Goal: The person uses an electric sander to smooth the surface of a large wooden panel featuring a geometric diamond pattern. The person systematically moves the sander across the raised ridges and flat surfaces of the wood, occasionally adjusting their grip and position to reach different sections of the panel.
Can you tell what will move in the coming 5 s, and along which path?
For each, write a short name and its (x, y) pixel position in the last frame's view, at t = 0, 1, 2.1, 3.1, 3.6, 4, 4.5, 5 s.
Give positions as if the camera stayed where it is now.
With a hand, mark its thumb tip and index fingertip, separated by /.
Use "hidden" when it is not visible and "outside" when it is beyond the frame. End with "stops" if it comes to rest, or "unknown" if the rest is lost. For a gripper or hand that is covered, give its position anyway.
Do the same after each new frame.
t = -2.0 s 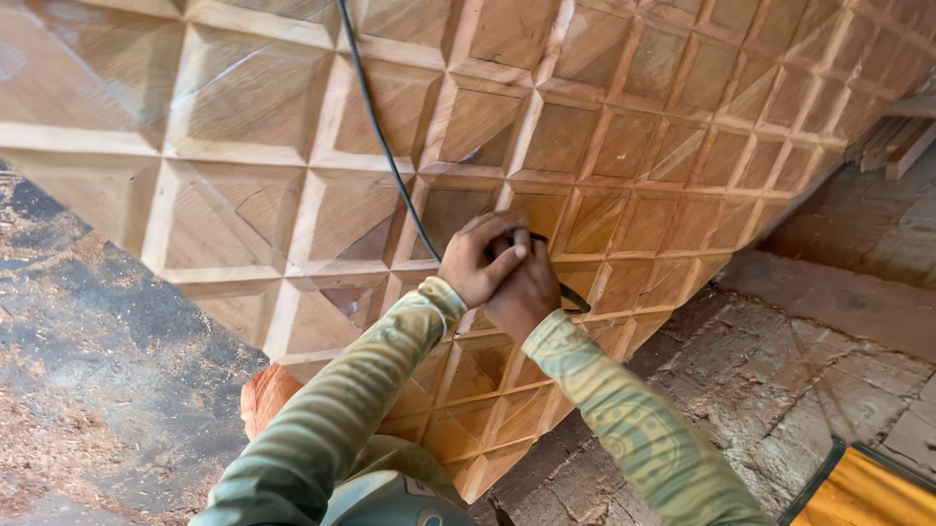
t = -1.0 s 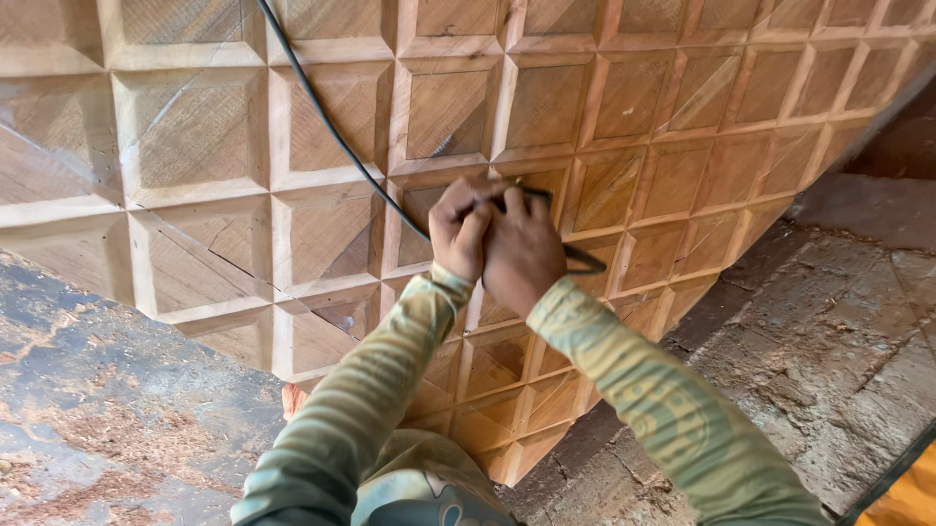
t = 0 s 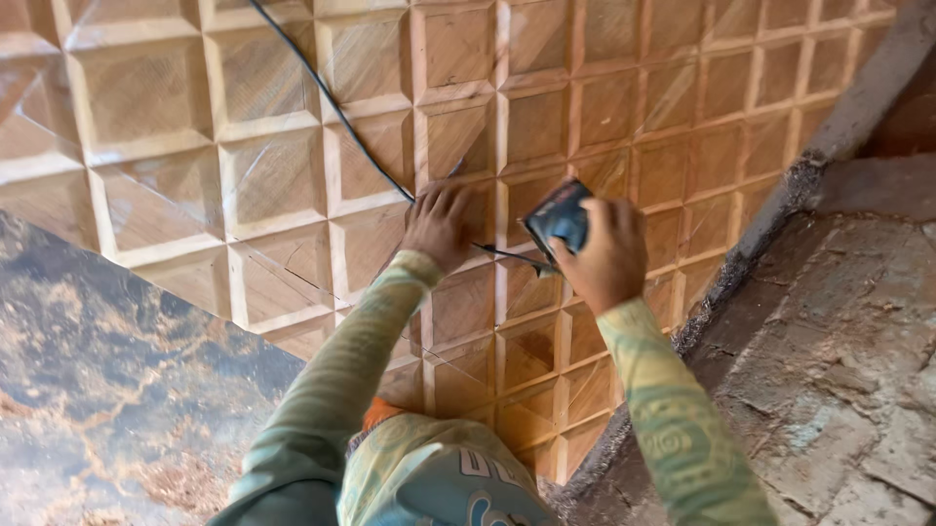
dark blue corded palm sander: (560, 221) (476, 396) (429, 314) (442, 289) (438, 248) (443, 225) (447, 214) (448, 236)
left hand: (463, 226)/(469, 190) (188, 343)/(175, 338) (294, 308)/(283, 307) (414, 296)/(416, 291) (406, 254)/(405, 264) (409, 230)/(411, 233) (412, 215)/(407, 229) (412, 244)/(413, 256)
right hand: (554, 240)/(585, 209) (488, 410)/(519, 393) (436, 325)/(471, 328) (440, 293)/(440, 277) (422, 255)/(426, 247) (426, 233)/(431, 227) (425, 214)/(431, 207) (430, 243)/(435, 237)

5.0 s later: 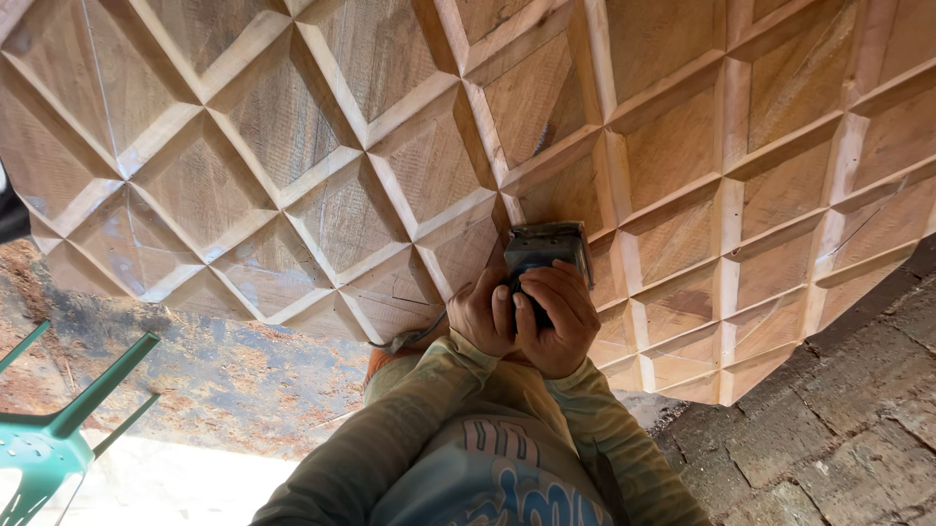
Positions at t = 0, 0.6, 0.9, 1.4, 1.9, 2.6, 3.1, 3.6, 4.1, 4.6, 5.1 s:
dark blue corded palm sander: (546, 263) (533, 231) (551, 286) (537, 246) (539, 271) (535, 250) (529, 250) (534, 256) (532, 271) (524, 262) (528, 262)
left hand: (503, 284)/(509, 282) (493, 244)/(490, 248) (520, 300)/(516, 302) (490, 261)/(496, 260) (500, 281)/(498, 291) (492, 267)/(496, 273) (499, 258)/(500, 261) (506, 269)/(503, 277) (514, 282)/(507, 288) (504, 274)/(506, 271) (509, 274)/(504, 279)
right hand: (523, 292)/(527, 283) (499, 250)/(504, 242) (539, 310)/(544, 299) (505, 267)/(511, 259) (506, 293)/(513, 284) (503, 275)/(507, 265) (510, 269)/(512, 260) (515, 277)/(520, 268) (522, 289)/(523, 278) (500, 280)/(505, 271) (499, 280)/(504, 270)

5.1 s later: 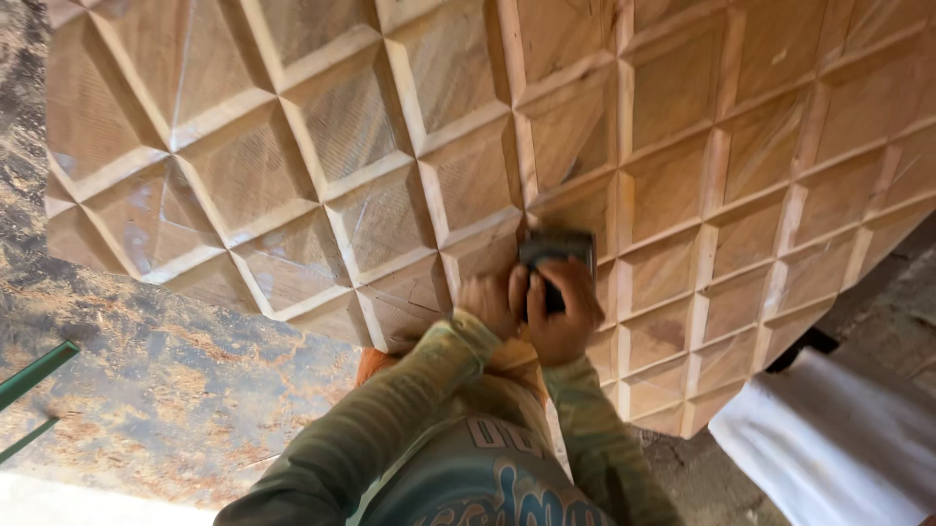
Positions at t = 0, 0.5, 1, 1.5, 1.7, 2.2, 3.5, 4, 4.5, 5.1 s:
dark blue corded palm sander: (556, 263) (543, 231) (417, 366) (222, 403) (107, 414) outside outside outside outside outside
left hand: (532, 276)/(522, 282) (518, 233)/(516, 221) (395, 341)/(406, 332) (147, 426)/(185, 411) (15, 446)/(84, 436) outside outside unknown
right hand: (538, 272)/(543, 264) (529, 234)/(533, 224) (398, 374)/(402, 362) (325, 454)/(324, 437) (372, 398)/(378, 385) (104, 327)/(130, 307) outside unknown

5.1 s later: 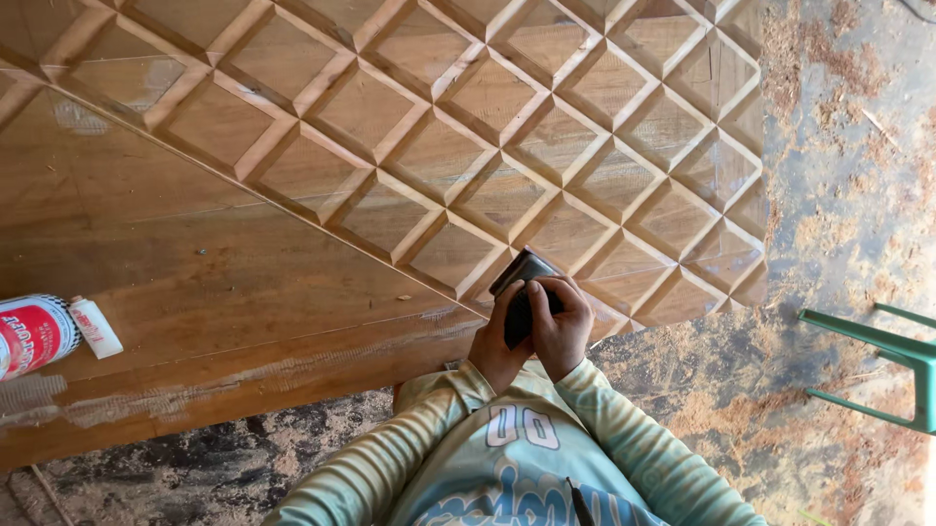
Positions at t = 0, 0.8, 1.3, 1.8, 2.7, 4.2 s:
dark blue corded palm sander: (525, 294) (487, 163) (472, 157) (483, 140) (455, 126) (444, 135)
left hand: (538, 337)/(513, 281) (535, 199)/(494, 166) (517, 194)/(483, 169) (509, 179)/(493, 155) (476, 153)/(446, 132) (473, 151)/(463, 120)
right hand: (532, 285)/(533, 284) (496, 154)/(501, 156) (466, 155)/(474, 154) (478, 136)/(478, 135) (461, 142)/(467, 141) (467, 154)/(466, 147)

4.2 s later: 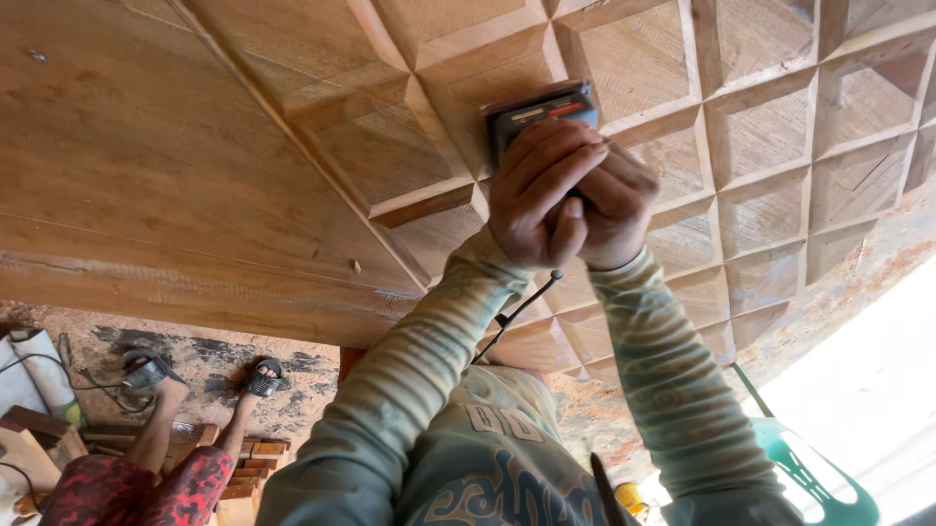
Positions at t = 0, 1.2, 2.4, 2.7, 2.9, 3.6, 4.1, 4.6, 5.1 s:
dark blue corded palm sander: (546, 130) (545, 136) (473, 172) (394, 200) (389, 203) (398, 201) (377, 206) (346, 217) (447, 177)
left hand: (574, 194)/(594, 142) (569, 220)/(591, 170) (492, 258)/(492, 218) (424, 284)/(422, 247) (429, 286)/(419, 253) (437, 283)/(438, 243) (418, 291)/(418, 249) (402, 297)/(412, 250) (484, 263)/(504, 215)
right hand: (557, 176)/(562, 163) (550, 205)/(554, 185) (567, 196)/(573, 160) (483, 249)/(481, 213) (481, 260)/(484, 222) (487, 275)/(493, 231) (466, 286)/(460, 243) (384, 290)/(368, 262) (485, 226)/(485, 207)

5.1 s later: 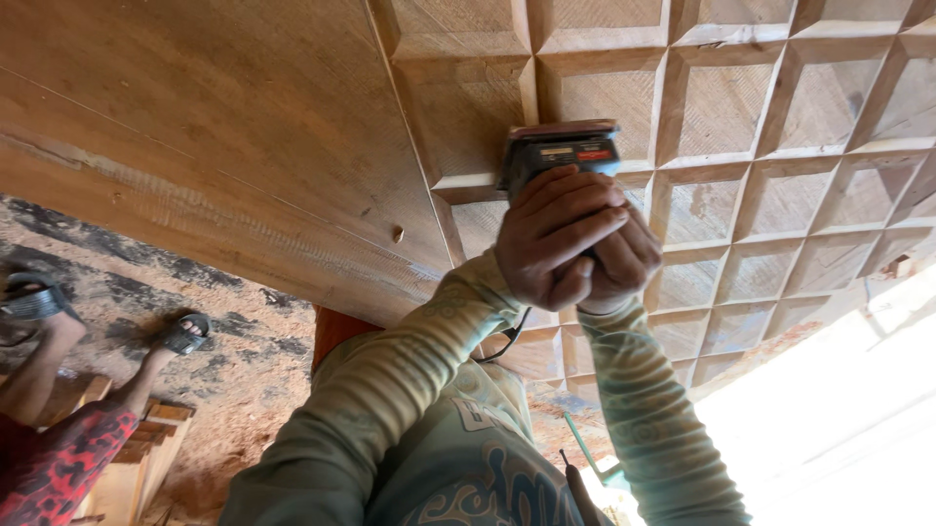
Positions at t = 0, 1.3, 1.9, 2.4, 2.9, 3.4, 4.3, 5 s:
dark blue corded palm sander: (560, 161) (644, 152) (679, 149) (604, 156) (654, 153) (748, 150) (766, 161) (775, 163)
left hand: (587, 255)/(619, 212) (663, 240)/(693, 194) (723, 231)/(762, 186) (637, 245)/(670, 197) (681, 238)/(716, 195) (793, 226)/(839, 187) (574, 361)/(589, 312) (535, 357)/(530, 366)
right hand: (580, 219)/(579, 200) (639, 209)/(644, 195) (717, 189)/(711, 172) (626, 201)/(625, 184) (662, 207)/(663, 192) (793, 188)/(773, 184) (741, 180)/(817, 181) (747, 177)/(824, 182)

